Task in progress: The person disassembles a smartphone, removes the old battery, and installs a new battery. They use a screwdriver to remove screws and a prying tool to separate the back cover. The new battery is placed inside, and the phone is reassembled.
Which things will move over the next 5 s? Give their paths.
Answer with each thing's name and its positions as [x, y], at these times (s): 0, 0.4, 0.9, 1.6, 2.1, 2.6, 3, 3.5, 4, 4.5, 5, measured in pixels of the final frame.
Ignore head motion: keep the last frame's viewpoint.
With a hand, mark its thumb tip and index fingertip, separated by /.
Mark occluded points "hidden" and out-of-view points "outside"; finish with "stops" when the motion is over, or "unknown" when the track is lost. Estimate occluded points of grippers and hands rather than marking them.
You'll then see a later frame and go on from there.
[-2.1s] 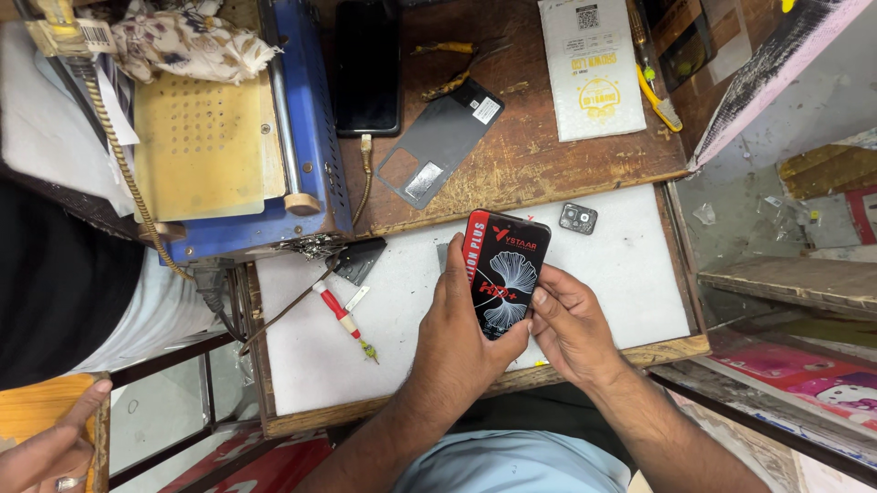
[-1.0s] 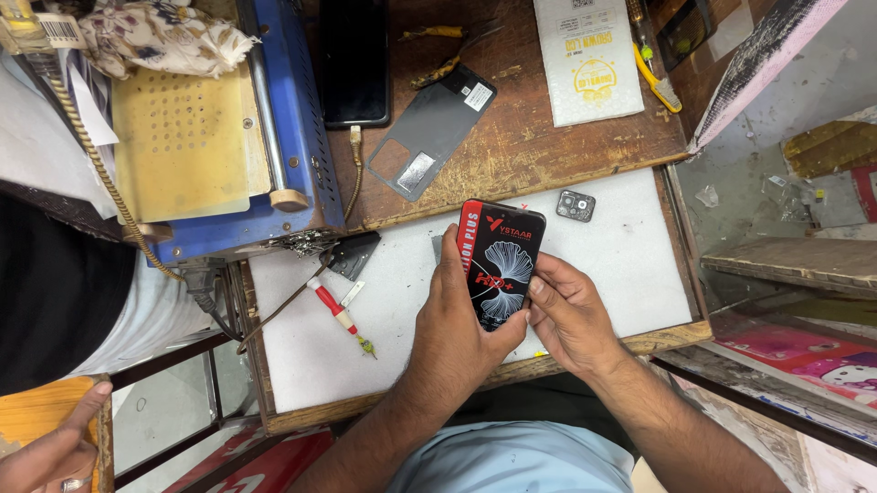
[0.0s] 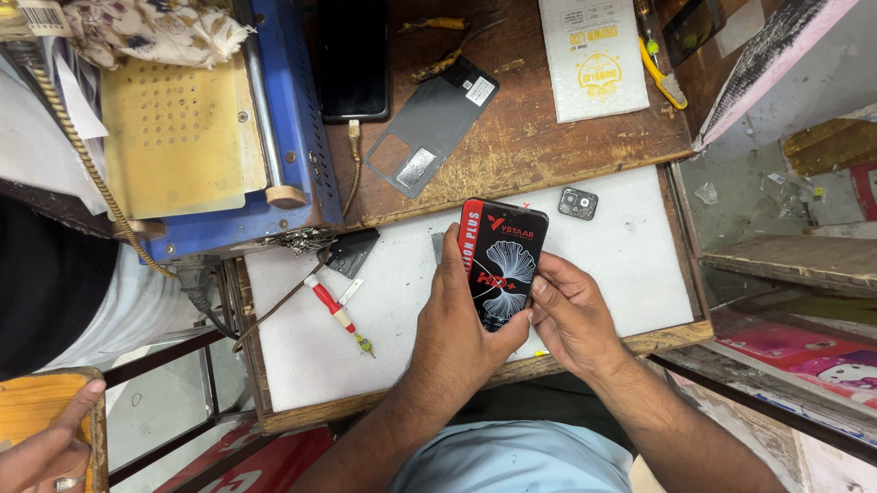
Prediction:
smartphone with printed screen film and open back: [499, 266] [499, 263] [526, 249] [531, 291] [524, 311] [521, 329] [524, 336] [518, 351] [504, 313] [505, 343] [525, 319]
left hand: [526, 314]/[450, 224] [524, 311]/[446, 220] [487, 315]/[480, 278] [478, 329]/[487, 313] [481, 350]/[483, 325] [483, 361]/[483, 338] [487, 361]/[485, 338] [486, 365]/[482, 340] [488, 351]/[469, 324] [516, 358]/[497, 329] [532, 345]/[506, 301]
right hand: [537, 280]/[518, 255] [540, 280]/[523, 249] [556, 255]/[562, 225] [599, 277]/[593, 260] [601, 292]/[599, 270] [603, 304]/[618, 301] [616, 323]/[635, 281] [610, 337]/[606, 307] [577, 261]/[571, 242] [526, 348]/[520, 318] [591, 290]/[573, 274]

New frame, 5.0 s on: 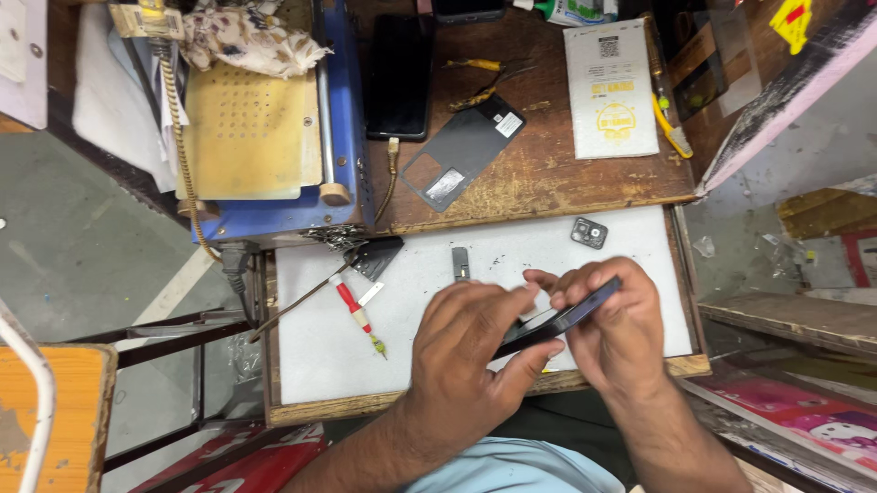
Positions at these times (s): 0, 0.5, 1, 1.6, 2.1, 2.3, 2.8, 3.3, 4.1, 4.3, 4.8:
smartphone with printed screen film and open back: [548, 326] [535, 313] [489, 311] [491, 349] [524, 340] [503, 329] [405, 314] [373, 299] [484, 278] stops
white packet with yellow print: [610, 89] [610, 89] [610, 89] [610, 89] [610, 89] [610, 89] [613, 84] [584, 307] [589, 298] stops
left hand: [555, 348]/[536, 305] [537, 327]/[535, 296] [509, 327]/[500, 289] [513, 360]/[511, 335] [509, 360]/[487, 295] [492, 350]/[480, 318] [404, 332]/[384, 314] [383, 317]/[368, 291] [466, 279]/[459, 248] [467, 278]/[451, 240] [490, 212]/[484, 201]
right hand: [611, 305]/[594, 290] [560, 335]/[564, 293] [551, 330]/[550, 312] [521, 371]/[523, 337] [565, 356]/[560, 327] [559, 320]/[554, 289] [613, 149]/[605, 108] [668, 315]/[619, 304] [500, 321]/[494, 268] [496, 333]/[493, 261] [497, 329]/[498, 257]

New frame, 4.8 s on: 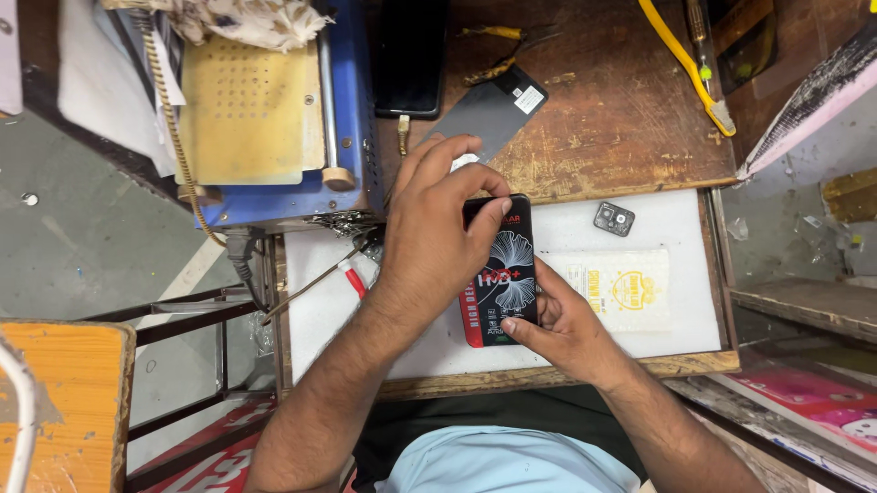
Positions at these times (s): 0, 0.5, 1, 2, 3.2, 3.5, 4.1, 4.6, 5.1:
smartphone with printed screen film and open back: [496, 273] [519, 262] [527, 257] [528, 261] [510, 272] [509, 276] [499, 277] [491, 292] [402, 291]
left hand: [504, 206]/[498, 194] [511, 383]/[521, 368] [528, 438]/[533, 428] [529, 427]/[536, 420] [501, 286]/[429, 194] [505, 279]/[412, 169] [538, 255]/[459, 152] [454, 297]/[414, 252] [388, 333]/[374, 318]
right hand: [507, 324]/[510, 251] [516, 319]/[529, 247] [520, 322]/[540, 243] [521, 322]/[537, 250] [514, 327]/[518, 257] [514, 330]/[517, 259] [516, 334]/[521, 260] [504, 348]/[505, 270] [572, 349]/[560, 272]

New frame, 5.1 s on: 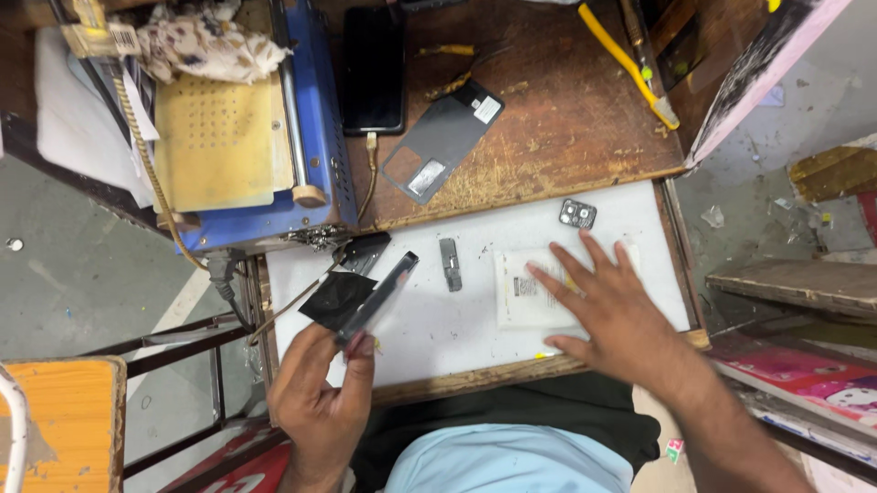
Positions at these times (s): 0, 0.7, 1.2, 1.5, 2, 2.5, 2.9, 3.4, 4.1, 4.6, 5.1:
smartphone with printed screen film and open back: [377, 299] [433, 313] [509, 340] [516, 337] [499, 313] stops
white packet with yellow print: [567, 286] [509, 338] [508, 334] [513, 330] [499, 315] stops
small dark plastic speaker cover: [451, 264] [451, 264] [451, 264] [451, 264] [451, 264] [451, 264] [435, 257] [418, 286] [434, 328] stops
left hand: [368, 341]/[353, 328] [407, 352]/[400, 339] [506, 387]/[501, 366] [511, 409]/[496, 344] [471, 365]/[476, 308] [461, 299]/[455, 271] [446, 265]/[435, 246] [422, 301]/[421, 260] [437, 331]/[433, 302] [439, 331]/[432, 298] [434, 338]/[431, 308]
right hand: [552, 344]/[529, 268] [507, 368]/[482, 337] [564, 373]/[577, 298] [562, 372]/[574, 299] [554, 359]/[567, 306] [548, 354]/[555, 308] [525, 333]/[519, 310] [471, 251]/[464, 245] [477, 368]/[461, 345] [465, 375]/[452, 344] [462, 378]/[454, 336]

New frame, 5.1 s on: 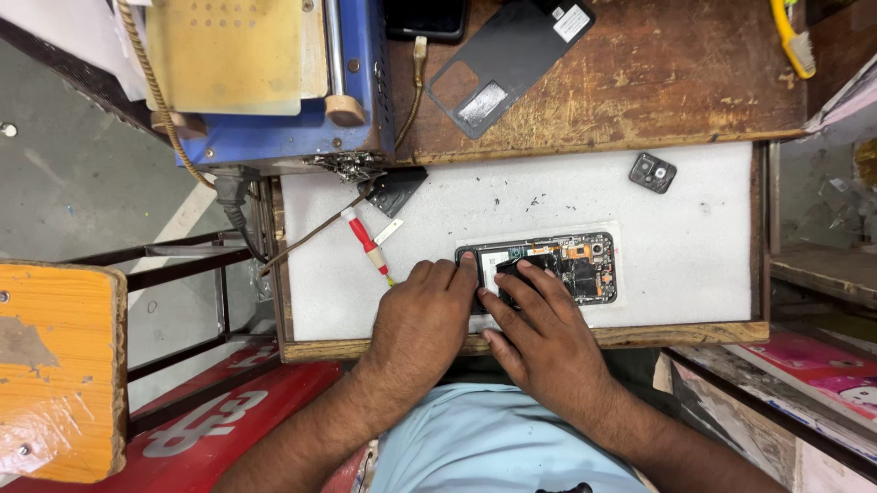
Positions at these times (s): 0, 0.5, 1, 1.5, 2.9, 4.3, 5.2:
red and white screwdriver: [370, 245] [370, 245] [370, 245] [371, 254] [426, 228] [439, 239] [452, 251]
left hand: [462, 294]/[462, 260] [470, 257]/[450, 258] [470, 258]/[457, 246] [382, 266]/[340, 214] [433, 236]/[385, 188] [446, 251]/[401, 208] [461, 260]/[430, 235]

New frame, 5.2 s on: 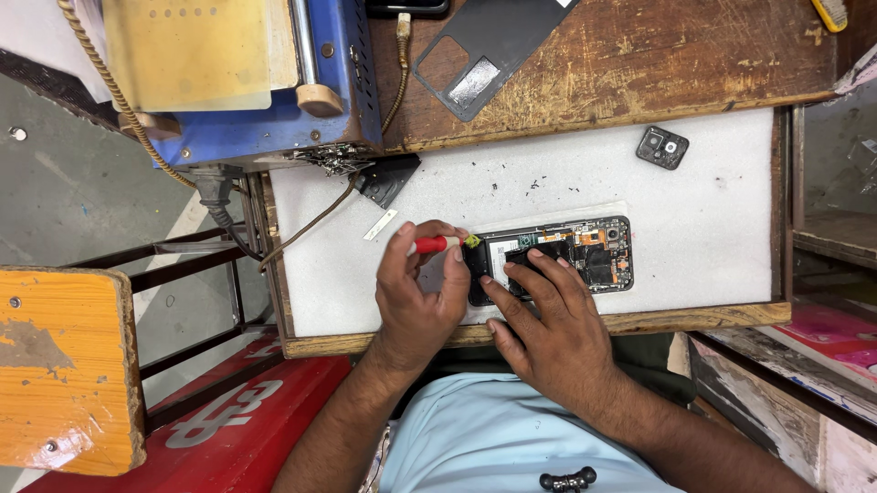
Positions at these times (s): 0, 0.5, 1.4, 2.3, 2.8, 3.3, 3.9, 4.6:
red and white screwdriver: [441, 244] [498, 247] hidden hidden hidden hidden [438, 197] [398, 230]
left hand: [457, 251]/[419, 227] [516, 273]/[545, 245] [490, 263]/[512, 233] [502, 252]/[522, 212] [490, 255]/[512, 218] [494, 265]/[521, 229] [466, 203]/[446, 171] [420, 222]/[359, 188]

